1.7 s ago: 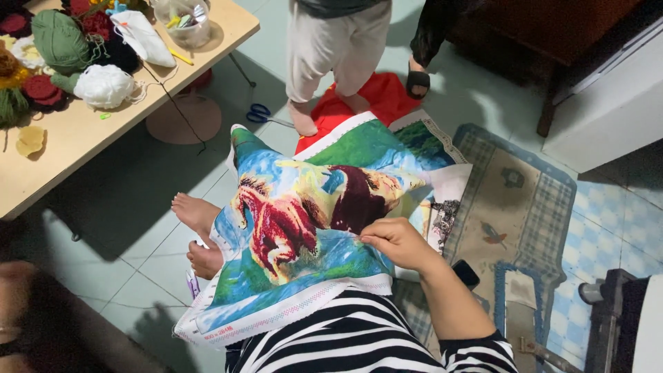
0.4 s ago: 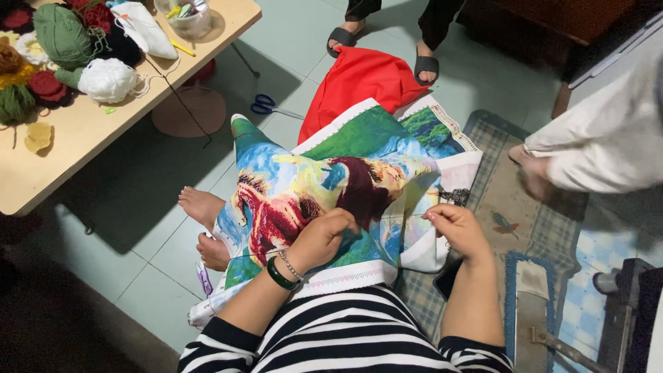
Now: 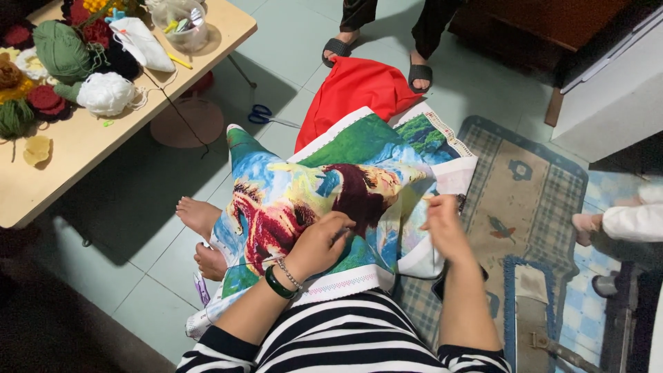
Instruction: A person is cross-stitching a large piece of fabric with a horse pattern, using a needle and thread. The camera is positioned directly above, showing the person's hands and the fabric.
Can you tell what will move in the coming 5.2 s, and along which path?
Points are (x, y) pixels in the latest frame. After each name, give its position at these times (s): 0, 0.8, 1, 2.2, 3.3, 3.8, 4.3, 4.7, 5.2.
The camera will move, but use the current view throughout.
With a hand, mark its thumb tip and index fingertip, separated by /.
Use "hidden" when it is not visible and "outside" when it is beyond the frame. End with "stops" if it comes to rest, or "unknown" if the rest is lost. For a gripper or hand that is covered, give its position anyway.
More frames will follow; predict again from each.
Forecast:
needle with dark thread: (425, 201) (354, 228) (354, 228) (353, 227) (351, 222) (352, 226) (354, 224) (357, 220) (363, 212)
left hand: (344, 235)/(354, 226) (350, 234)/(351, 232) (348, 232)/(351, 231) (347, 232)/(350, 231) (348, 229)/(347, 230) (347, 230)/(350, 230) (348, 231)/(352, 228) (349, 224)/(352, 223) (357, 219)/(360, 215)
right hand: (431, 212)/(429, 203) (359, 233)/(357, 225) (359, 227)/(359, 226) (357, 228)/(358, 227) (357, 229)/(355, 218) (354, 230)/(354, 227) (358, 227)/(358, 225) (367, 216)/(362, 212) (367, 214)/(366, 213)

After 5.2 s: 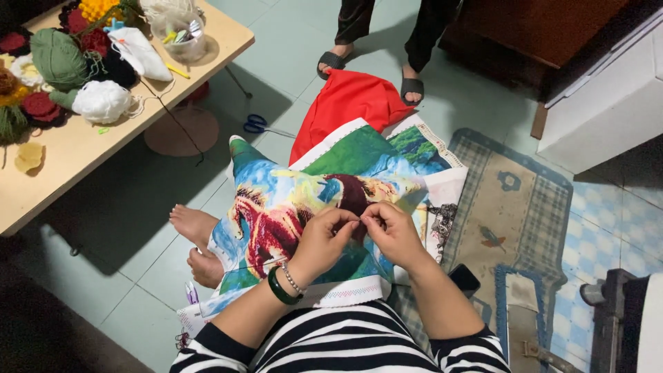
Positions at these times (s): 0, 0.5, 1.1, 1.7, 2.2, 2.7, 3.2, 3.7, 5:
needle with dark thread: (360, 218) (355, 228) (367, 237) (362, 218) (300, 172) (378, 219) (356, 217) stops
left hand: (354, 224)/(357, 220) (343, 227)/(350, 227) (367, 248)/(368, 250) (356, 218)/(360, 218) (261, 155)/(263, 154) (361, 223)/(365, 222) (348, 222)/(351, 220) (352, 225)/(355, 224) (353, 226)/(356, 223)
right hand: (363, 219)/(363, 219) (362, 230)/(361, 229) (356, 239)/(359, 236) (359, 246)/(351, 248) (433, 221)/(431, 223) (427, 217)/(430, 201) (366, 227)/(367, 204) (357, 225)/(365, 211) (360, 221)/(362, 215)

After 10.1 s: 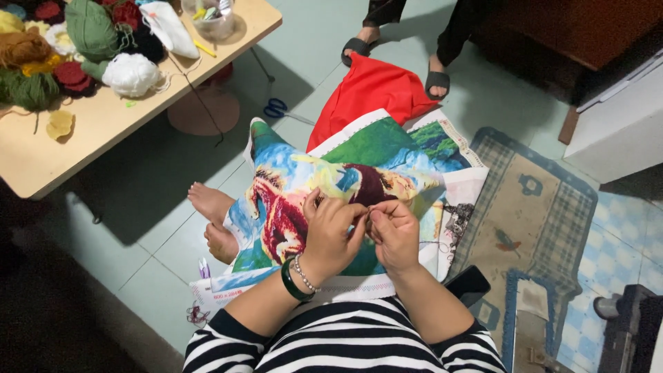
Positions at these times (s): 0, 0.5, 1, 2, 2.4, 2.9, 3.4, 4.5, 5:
needle with dark thread: (369, 209) (370, 218) (378, 220) (371, 221) (372, 225) (373, 230) (375, 219) (361, 201) (357, 202)
left hand: (365, 216)/(365, 213) (365, 222)/(369, 219) (369, 225)/(373, 222) (364, 225)/(370, 225) (366, 229)/(372, 228) (368, 231)/(372, 233) (370, 222)/(374, 222) (355, 207)/(360, 199) (350, 205)/(360, 199)
right hand: (373, 210)/(372, 206) (373, 215)/(375, 213) (389, 213)/(391, 213) (375, 218)/(378, 221) (376, 223)/(378, 224) (377, 226)/(379, 227) (380, 216)/(381, 217) (366, 205)/(366, 205) (358, 209)/(359, 208)

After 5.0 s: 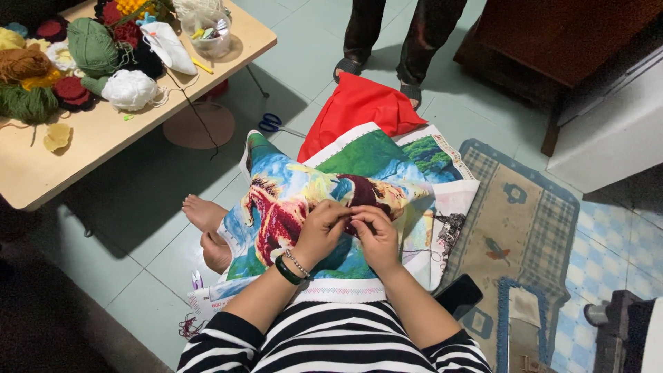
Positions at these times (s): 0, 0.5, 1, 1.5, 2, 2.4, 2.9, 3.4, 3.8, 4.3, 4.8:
needle with dark thread: (351, 212) (362, 227) (363, 232) (365, 233) (365, 236) (362, 233) (360, 232) (356, 223) (353, 225) (351, 230) (362, 232)
left hand: (344, 215)/(354, 209) (354, 229)/(359, 224) (357, 235)/(361, 232) (356, 237)/(362, 234) (356, 238)/(362, 236) (355, 238)/(360, 231) (343, 235)/(359, 228) (341, 233)/(355, 225) (346, 230)/(351, 226) (351, 228)/(353, 228) (355, 233)/(356, 232)
right hand: (352, 219)/(353, 217) (371, 222)/(373, 221) (368, 231)/(369, 229) (372, 232)/(371, 231) (370, 236)/(371, 233) (365, 236)/(367, 233) (355, 241)/(359, 240) (356, 227)/(358, 219) (354, 224)/(356, 220) (350, 229)/(353, 223) (377, 223)/(376, 226)

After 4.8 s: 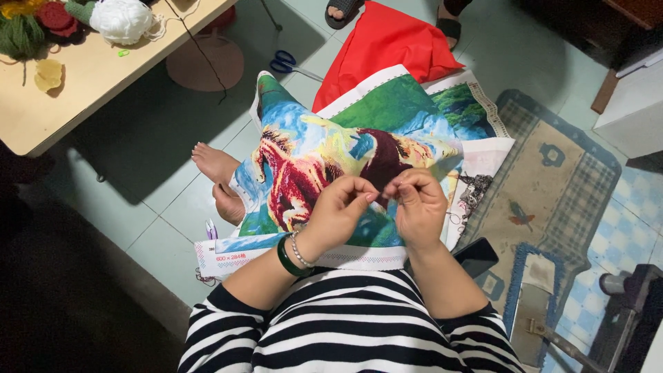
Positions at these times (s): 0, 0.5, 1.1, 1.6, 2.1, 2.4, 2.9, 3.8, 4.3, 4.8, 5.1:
needle with dark thread: (382, 193) (387, 198) (379, 201) (372, 201) (371, 201) (375, 200) (385, 192) (382, 188) (383, 183) (361, 187) (357, 183)
left hand: (374, 193)/(376, 192) (377, 200)/(388, 202) (379, 209)/(388, 207) (377, 211)/(385, 209) (376, 213)/(385, 210) (376, 210)/(384, 207) (376, 194)/(379, 193) (371, 193)/(380, 190) (365, 192)/(376, 188) (356, 177)/(360, 175) (348, 166)/(349, 167)
right hand: (400, 183)/(398, 187) (398, 195)/(395, 200) (398, 203)/(394, 208) (398, 206)/(394, 209) (396, 206)/(392, 210) (395, 202)/(392, 205) (400, 193)/(390, 190) (384, 190)/(386, 188) (398, 176)/(398, 175) (371, 190)/(365, 181) (366, 190)/(362, 193)

